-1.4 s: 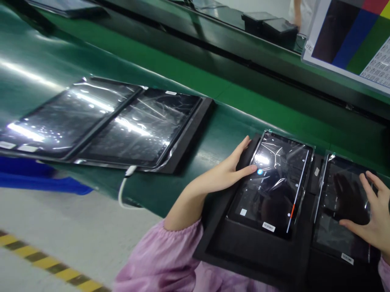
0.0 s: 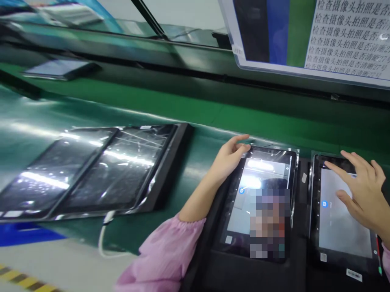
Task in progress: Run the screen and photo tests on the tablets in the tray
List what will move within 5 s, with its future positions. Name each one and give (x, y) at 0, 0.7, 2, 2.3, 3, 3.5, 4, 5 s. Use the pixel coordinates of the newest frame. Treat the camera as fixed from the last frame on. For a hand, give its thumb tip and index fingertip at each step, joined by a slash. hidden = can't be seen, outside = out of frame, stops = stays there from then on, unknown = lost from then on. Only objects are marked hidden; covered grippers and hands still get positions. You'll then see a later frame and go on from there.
left hand: (249, 145)/(249, 137) (253, 147)/(250, 137) (249, 147)/(248, 135) (249, 147)/(249, 135) (251, 150)/(249, 136) (243, 153)/(244, 138) (231, 183)/(234, 146) (235, 169)/(233, 144)
right hand: (335, 187)/(326, 166) (338, 186)/(326, 165) (340, 182)/(327, 163) (339, 181)/(327, 162) (339, 183)/(329, 165) (332, 200)/(316, 194) (344, 207)/(318, 205) (362, 183)/(346, 175)

